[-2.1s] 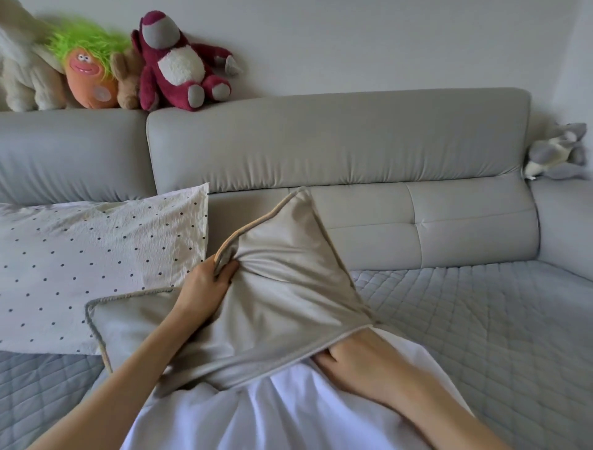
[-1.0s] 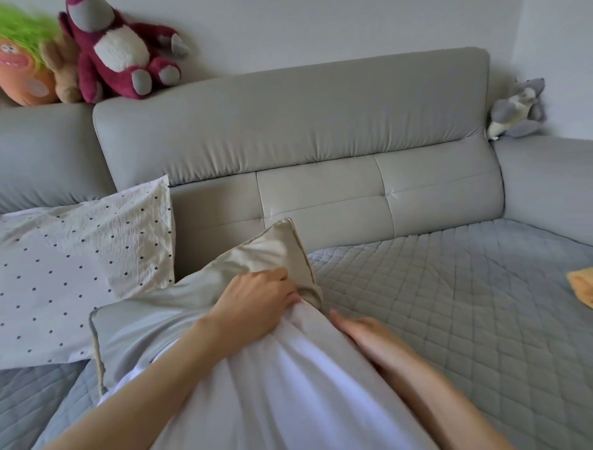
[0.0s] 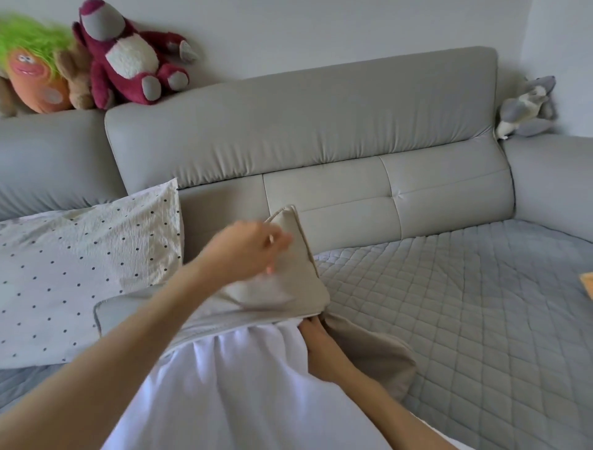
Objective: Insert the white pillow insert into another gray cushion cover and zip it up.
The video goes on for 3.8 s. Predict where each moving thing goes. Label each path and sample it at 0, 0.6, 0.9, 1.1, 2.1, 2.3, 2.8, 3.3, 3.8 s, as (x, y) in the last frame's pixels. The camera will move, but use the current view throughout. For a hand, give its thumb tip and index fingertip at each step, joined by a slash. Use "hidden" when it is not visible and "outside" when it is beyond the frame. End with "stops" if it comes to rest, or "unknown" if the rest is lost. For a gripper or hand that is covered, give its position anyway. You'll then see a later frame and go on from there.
white pillow insert: (246, 394) (273, 396) (266, 383) (266, 389) (224, 396) (231, 395) (276, 372) (491, 355) (383, 312)
gray cushion cover with orange back: (250, 297) (261, 299) (247, 283) (241, 287) (263, 263) (274, 254) (227, 269) (213, 314) (175, 396)
left hand: (290, 232)/(284, 244) (304, 247)/(290, 250) (269, 208)/(264, 223) (264, 194)/(272, 207) (277, 254)/(271, 261) (286, 283)/(277, 272) (299, 235)/(299, 242) (285, 199)/(315, 211) (178, 289)/(189, 270)
right hand: (256, 341)/(273, 297) (284, 341)/(279, 296) (298, 316)/(286, 299) (314, 298)/(303, 314) (265, 329)/(268, 315) (255, 305)/(255, 298) (296, 280)/(281, 251) (279, 197)/(324, 260) (217, 353)/(227, 351)

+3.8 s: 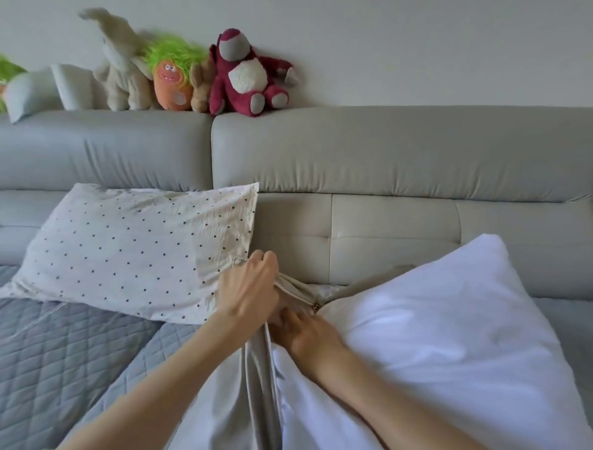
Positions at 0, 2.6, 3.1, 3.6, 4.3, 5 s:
white pillow insert: (445, 357) hidden hidden (395, 345) (342, 358) (363, 378)
gray cushion cover with orange back: (241, 371) (251, 295) (241, 324) (230, 346) (251, 287) (246, 303)
left hand: (261, 279)/(272, 266) (267, 301)/(278, 292) (274, 274)/(264, 262) (228, 282)/(226, 276) (281, 227)/(268, 209) (246, 321)/(239, 322)

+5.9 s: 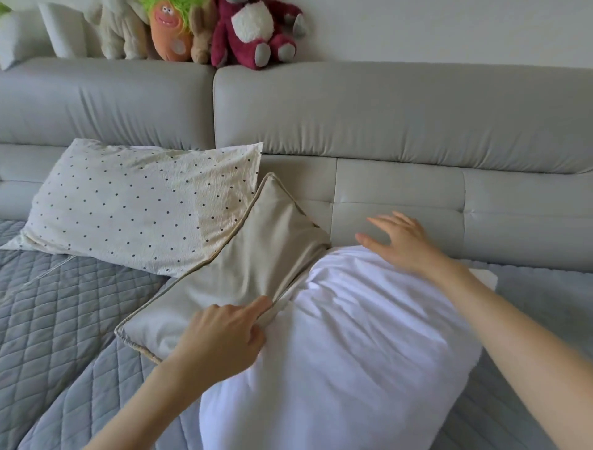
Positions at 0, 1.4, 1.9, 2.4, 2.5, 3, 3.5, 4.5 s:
white pillow insert: (338, 357) (353, 367) (343, 361) (324, 369) (326, 360) (320, 397) (346, 368) (388, 346)
gray cushion cover with orange back: (241, 274) (261, 263) (260, 259) (232, 262) (230, 260) (224, 268) (286, 222) (290, 231)
left hand: (258, 324)/(268, 302) (346, 283)/(334, 280) (357, 270)/(357, 268) (306, 294)/(326, 286) (268, 288)/(296, 277) (209, 340)/(202, 340) (285, 284)/(296, 265) (303, 267)/(306, 262)
right hand: (353, 237)/(368, 220) (343, 277)/(363, 302) unknown

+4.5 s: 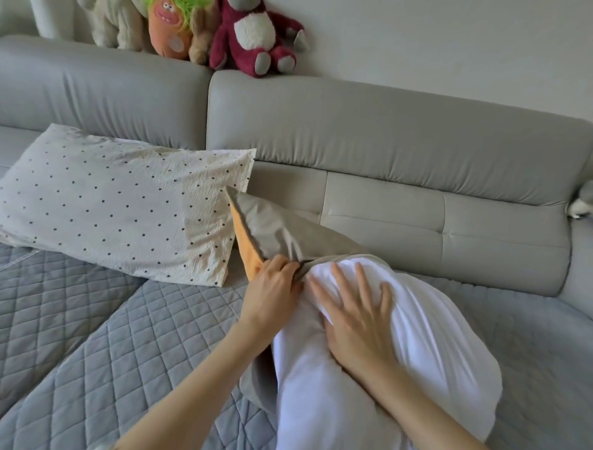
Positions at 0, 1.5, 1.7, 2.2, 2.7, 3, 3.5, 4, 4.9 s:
white pillow insert: (375, 362) (368, 357) (357, 361) (370, 348) (334, 361) (355, 372) (345, 361) (331, 353) (324, 371)
gray cushion cover with orange back: (283, 241) (258, 273) (259, 272) (253, 263) (270, 263) (267, 263) (262, 265) (249, 262) (257, 264)
left hand: (294, 278)/(297, 273) (276, 333)/(267, 342) (278, 323)/(263, 328) (350, 268)/(340, 271) (350, 282)/(344, 289) (339, 284)/(335, 285) (323, 285)/(318, 281) (302, 300)/(304, 289) (328, 290)/(330, 288)
right hand: (331, 318)/(312, 282) (286, 326)/(294, 332) (354, 260)/(359, 239) (351, 338)/(350, 287) (333, 313)/(330, 329) (355, 299)/(355, 294) (291, 351)/(303, 315) (310, 317)/(304, 303) (360, 287)/(369, 273)

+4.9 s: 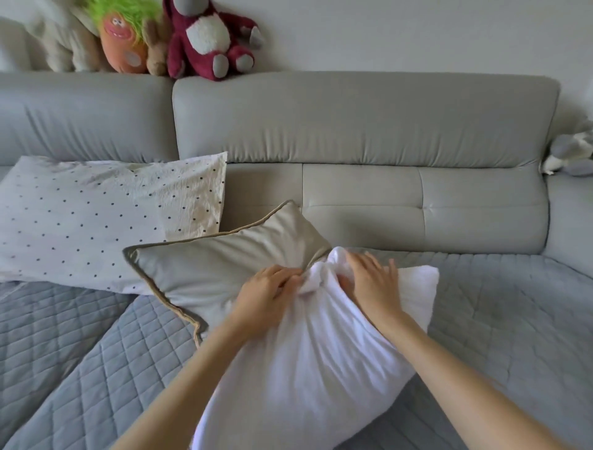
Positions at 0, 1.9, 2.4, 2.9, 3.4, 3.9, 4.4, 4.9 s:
white pillow insert: (310, 357) (392, 200) (374, 269) (315, 278) (306, 272) (299, 278) (285, 267) (273, 274)
gray cushion cover with orange back: (227, 264) (266, 249) (265, 268) (182, 289) (207, 291) (207, 303) (161, 284) (162, 279)
left hand: (298, 279)/(305, 277) (353, 183)/(307, 95) (330, 244)/(293, 183) (147, 245)/(126, 228) (233, 243)/(228, 239) (214, 256)/(222, 259) (180, 252)/(190, 258) (198, 266)/(177, 287)

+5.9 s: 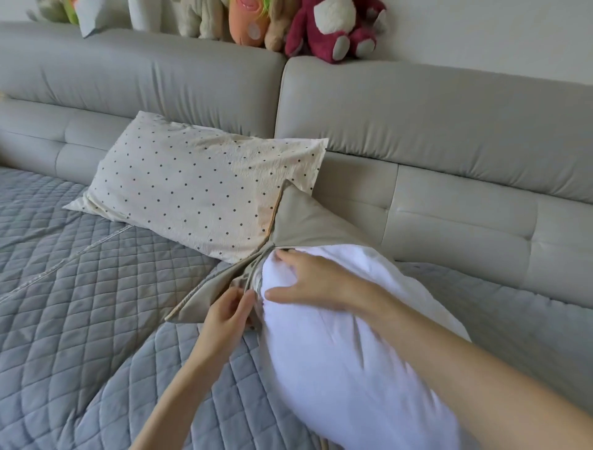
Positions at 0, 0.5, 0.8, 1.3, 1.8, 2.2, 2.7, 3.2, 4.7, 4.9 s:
white pillow insert: (357, 348) (421, 295) (427, 281) (516, 263) (503, 336) (490, 332) (470, 347) (479, 339) (502, 364) (476, 349)
gray cushion cover with orange back: (283, 241) (316, 243) (346, 209) (473, 393) (382, 376) (339, 339) (311, 337) (318, 319) (312, 318) (311, 324)
left hand: (255, 288)/(248, 312) (321, 254)/(330, 236) (409, 314)/(375, 253) (445, 194)/(440, 195) (363, 270)/(370, 263) (344, 291)/(350, 293) (343, 293)/(352, 297) (362, 261)/(355, 264) (393, 239)/(391, 249) (406, 238)/(402, 244)
right hand: (262, 293)/(273, 253) (418, 240)/(442, 193) (463, 195)/(479, 181) (553, 76)/(494, 119) (490, 287)/(469, 258) (469, 261)/(448, 230) (437, 333)/(408, 270) (474, 369)/(417, 291) (497, 238)/(435, 249) (430, 277)/(429, 212)

